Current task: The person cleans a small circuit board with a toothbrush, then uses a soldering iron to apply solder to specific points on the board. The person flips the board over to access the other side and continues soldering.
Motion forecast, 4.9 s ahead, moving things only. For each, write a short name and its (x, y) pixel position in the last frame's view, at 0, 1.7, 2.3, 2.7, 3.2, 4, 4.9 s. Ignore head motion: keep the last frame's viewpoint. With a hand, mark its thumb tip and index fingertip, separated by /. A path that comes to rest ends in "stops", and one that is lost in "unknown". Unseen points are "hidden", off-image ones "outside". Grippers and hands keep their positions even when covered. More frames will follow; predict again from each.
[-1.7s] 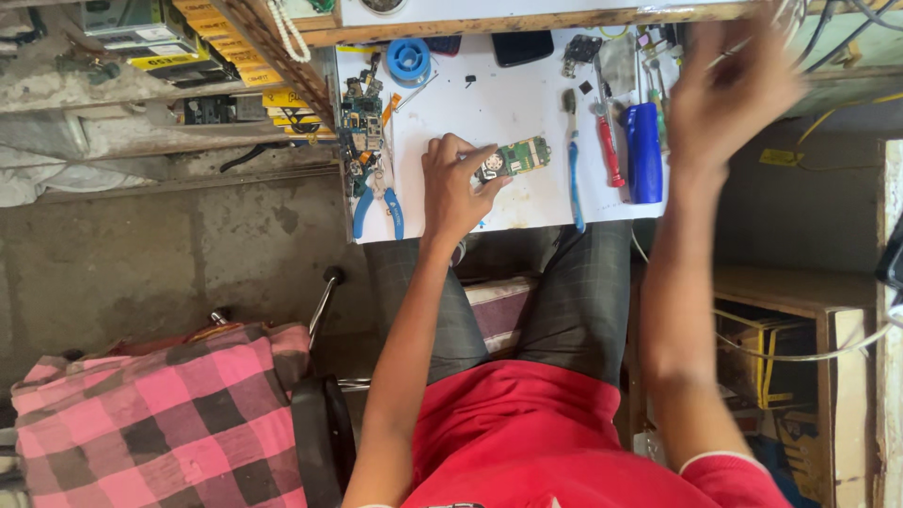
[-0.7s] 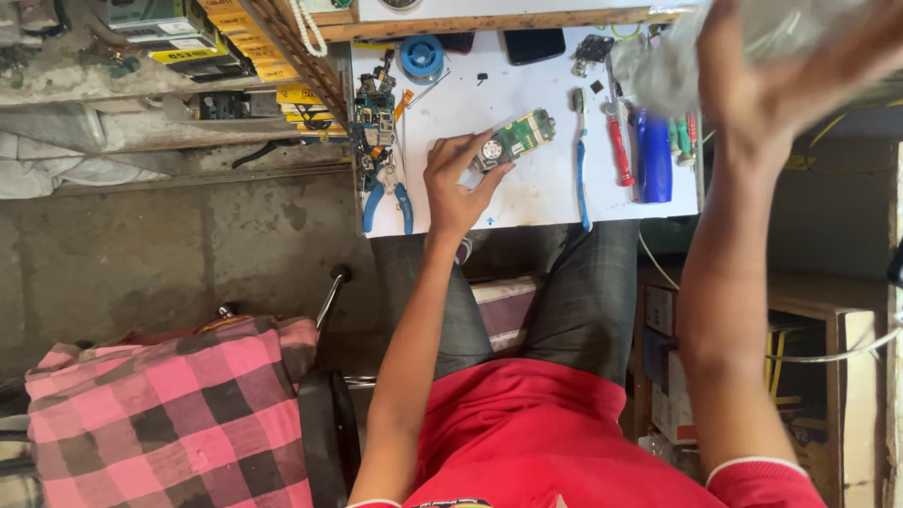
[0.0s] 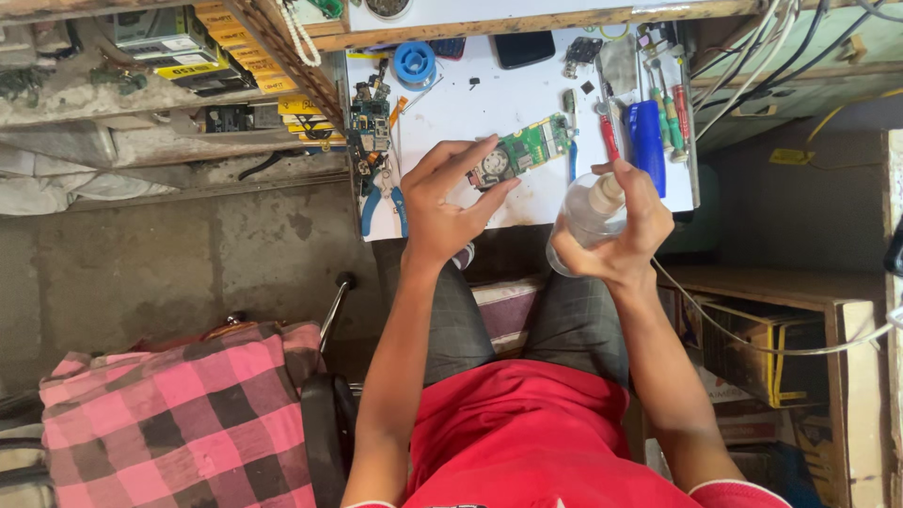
small green circuit board: (519, 152) (508, 166) (511, 166) (507, 162) (502, 163) (507, 174) (502, 176)
blue and white toothbrush: (573, 152) (573, 152) (583, 154) (582, 147) (569, 152) (561, 201) (555, 189)
left hand: (513, 181)/(493, 136) (505, 187)/(492, 153) (504, 186)/(492, 153) (503, 185)/(490, 154) (498, 187)/(484, 155) (503, 198)/(492, 162) (502, 199)/(491, 164)

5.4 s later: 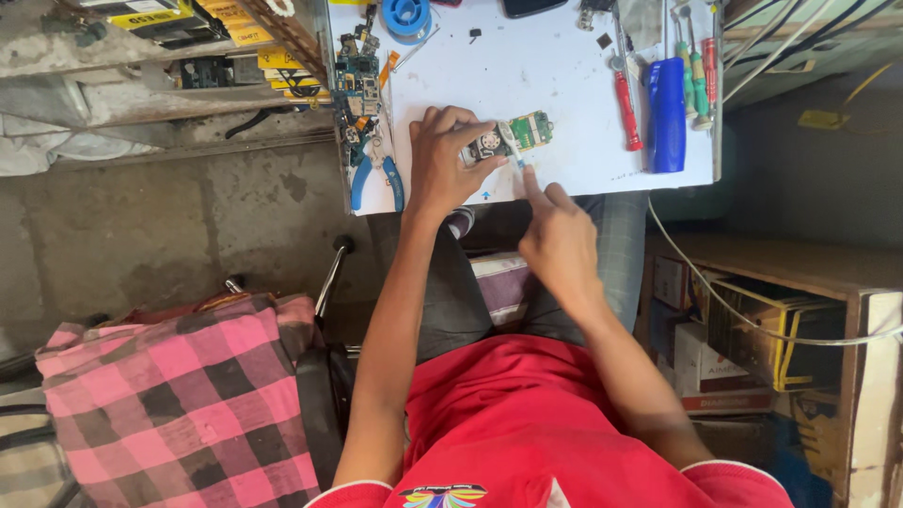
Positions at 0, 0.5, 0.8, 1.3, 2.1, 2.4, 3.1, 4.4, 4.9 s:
blue and white toothbrush: (525, 169) (561, 160) (561, 169) (558, 176) (555, 160) (563, 166) (562, 168) (562, 151) (563, 167)
right hand: (555, 216)/(541, 157) (567, 216)/(554, 161) (573, 220)/(560, 172) (569, 229)/(565, 173) (564, 198)/(562, 150) (570, 207)/(569, 160) (567, 208)/(569, 165) (572, 191)/(570, 146) (574, 210)/(566, 167)

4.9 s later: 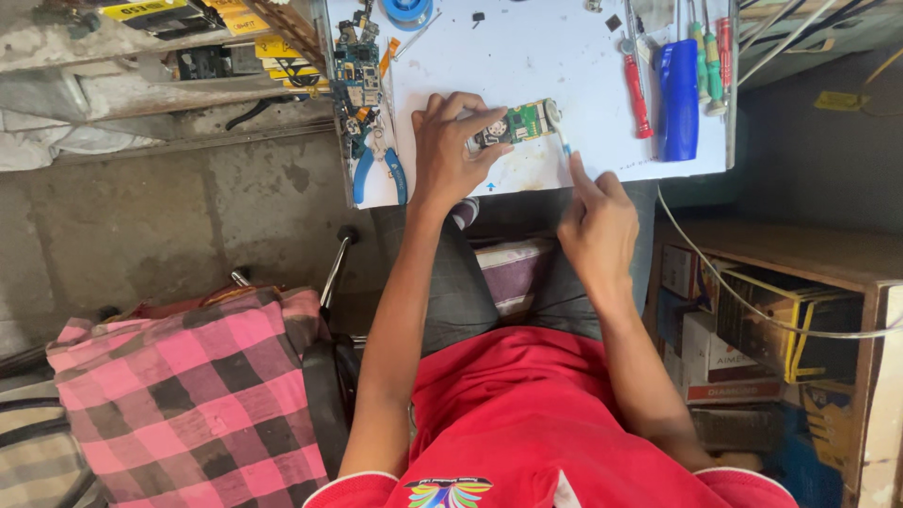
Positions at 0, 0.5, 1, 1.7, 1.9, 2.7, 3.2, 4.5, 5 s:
blue and white toothbrush: (570, 155) (571, 170) (570, 160) (565, 145) (566, 150) (537, 159) (569, 141) (535, 161) (539, 179)
right hand: (581, 199)/(573, 155) (589, 212)/(574, 170) (591, 199)/(573, 161) (579, 188)/(571, 143) (581, 196)/(571, 151) (564, 201)/(551, 153) (573, 194)/(562, 149) (558, 204)/(546, 159) (557, 219)/(543, 177)

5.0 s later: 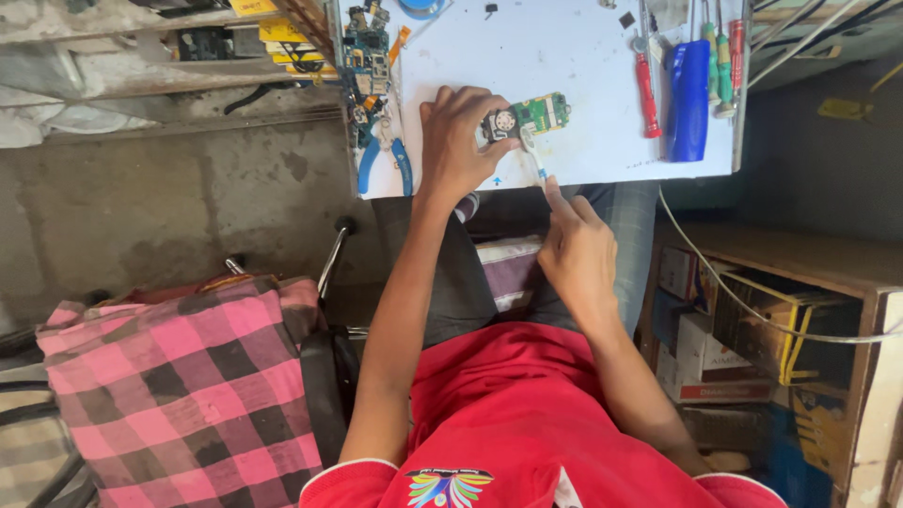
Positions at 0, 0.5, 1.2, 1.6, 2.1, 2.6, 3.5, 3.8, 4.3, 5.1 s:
blue and white toothbrush: (543, 175) (543, 169) (543, 175) (532, 154) (522, 156) (525, 156) (549, 145) (540, 171) (540, 167) (521, 210)
left hand: (518, 145)/(504, 108) (519, 146)/(506, 108) (510, 145)/(503, 110) (511, 143)/(502, 104) (508, 145)/(496, 87) (510, 146)/(495, 90) (510, 148)/(504, 108) stops
right hand: (560, 216)/(547, 173) (557, 210)/(547, 167) (556, 214)/(547, 171) (554, 202)/(538, 159) (548, 202)/(530, 157) (558, 197)/(540, 155) (562, 192)/(555, 147) (555, 213)/(545, 170) (553, 207)/(546, 170) (541, 203)/(537, 199)

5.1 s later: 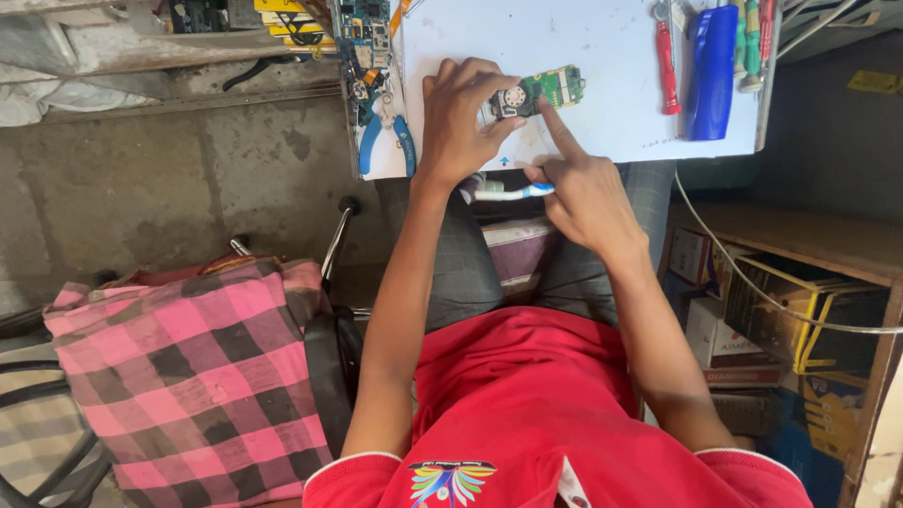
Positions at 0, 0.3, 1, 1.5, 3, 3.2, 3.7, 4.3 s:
blue and white toothbrush: (529, 190) (523, 183) (519, 177) (521, 195) (528, 185) (611, 144) (613, 137) (608, 129)
right hand: (550, 183)/(546, 179) (546, 176)/(545, 174) (539, 169)/(542, 169) (540, 182)/(561, 195) (559, 180)/(555, 169) (587, 156)/(599, 137) (627, 149)/(624, 147) (631, 131)/(632, 137)

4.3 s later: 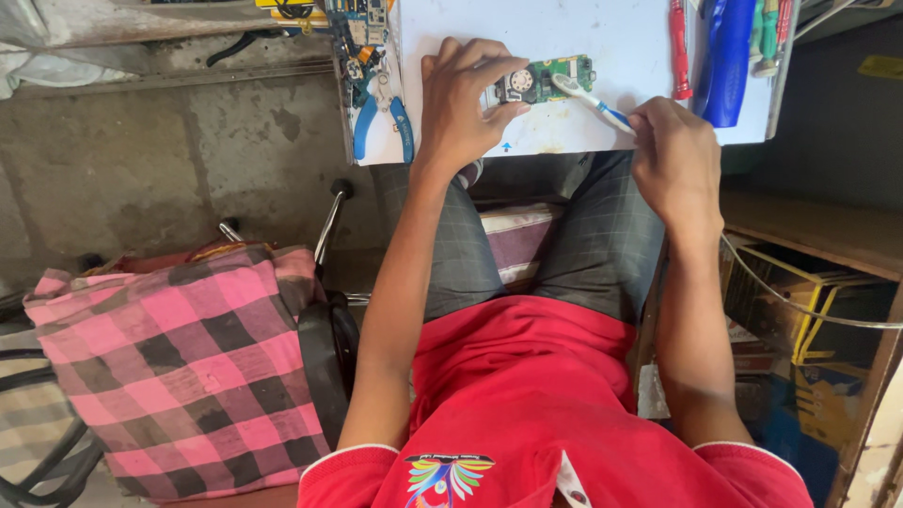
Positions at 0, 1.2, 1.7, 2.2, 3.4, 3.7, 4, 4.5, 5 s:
blue and white toothbrush: (612, 113) (602, 105) (623, 110) (572, 137) (561, 142) (559, 134) (558, 110) (557, 103) (551, 107)
right hand: (636, 116)/(637, 121) (622, 110)/(628, 113) (640, 123)/(643, 117) (578, 182)/(578, 138) (567, 177)/(570, 134) (561, 174)/(565, 129) (564, 157)/(566, 115) stops

